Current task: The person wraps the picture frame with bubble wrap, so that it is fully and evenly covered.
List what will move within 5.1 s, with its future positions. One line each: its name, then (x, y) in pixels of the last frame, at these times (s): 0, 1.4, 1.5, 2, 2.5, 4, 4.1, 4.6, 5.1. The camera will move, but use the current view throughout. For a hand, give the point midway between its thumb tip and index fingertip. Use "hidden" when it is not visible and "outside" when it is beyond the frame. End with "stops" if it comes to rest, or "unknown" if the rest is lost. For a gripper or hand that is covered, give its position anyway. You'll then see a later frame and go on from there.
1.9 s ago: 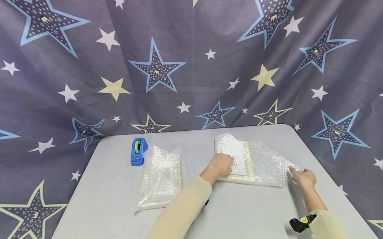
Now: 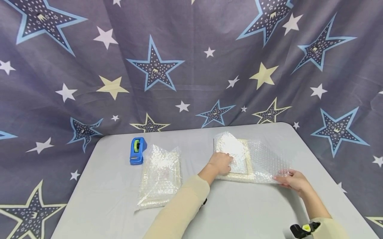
clear bubble wrap sheet: (253, 159) (247, 158) (245, 157) (235, 156) (233, 156) stops
left hand: (226, 163) (226, 162) (226, 162) (226, 162) (223, 166) (218, 159) stops
right hand: (272, 175) (266, 160) (265, 158) (241, 157) (229, 161) (226, 167) (226, 168) (236, 160) (234, 166)

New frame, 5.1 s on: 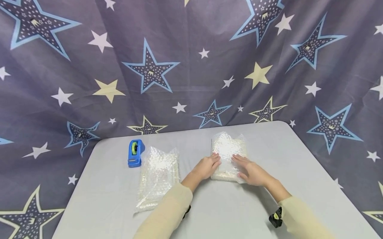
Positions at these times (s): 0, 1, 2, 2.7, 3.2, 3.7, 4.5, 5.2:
left hand: (217, 159) (213, 160) (161, 149) (128, 157) stops

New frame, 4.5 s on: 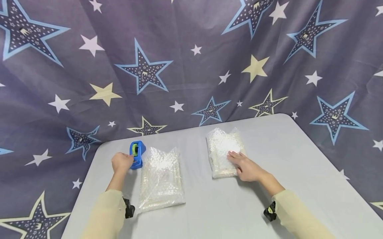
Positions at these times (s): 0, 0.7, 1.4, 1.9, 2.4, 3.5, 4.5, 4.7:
left hand: (128, 159) (127, 161) (130, 161) (117, 168) (122, 166) (122, 171) (126, 173) (126, 173)

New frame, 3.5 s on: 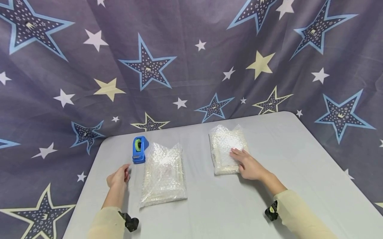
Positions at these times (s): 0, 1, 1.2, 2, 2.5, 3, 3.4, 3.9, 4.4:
left hand: (125, 166) (130, 168) (130, 168) (129, 161) (128, 158) (131, 166) (131, 167) (129, 163) (126, 159)

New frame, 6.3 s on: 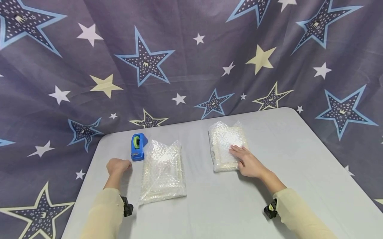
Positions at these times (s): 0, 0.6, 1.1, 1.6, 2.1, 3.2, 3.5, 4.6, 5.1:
strip of clear tape: hidden hidden (141, 165) (140, 159) (143, 146) (214, 130) (223, 132) (224, 137) (224, 138)

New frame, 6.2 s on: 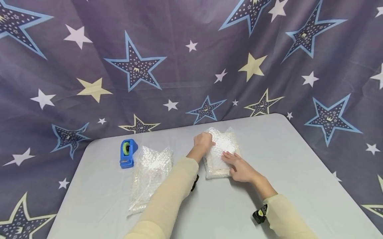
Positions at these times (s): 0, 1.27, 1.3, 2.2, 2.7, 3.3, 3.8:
cream picture frame: (223, 156) (223, 156) (223, 156) (222, 156) (223, 155) (223, 156) (216, 151)
left hand: (209, 142) (201, 143) (202, 143) (208, 149) (207, 149) (200, 154) (194, 150)

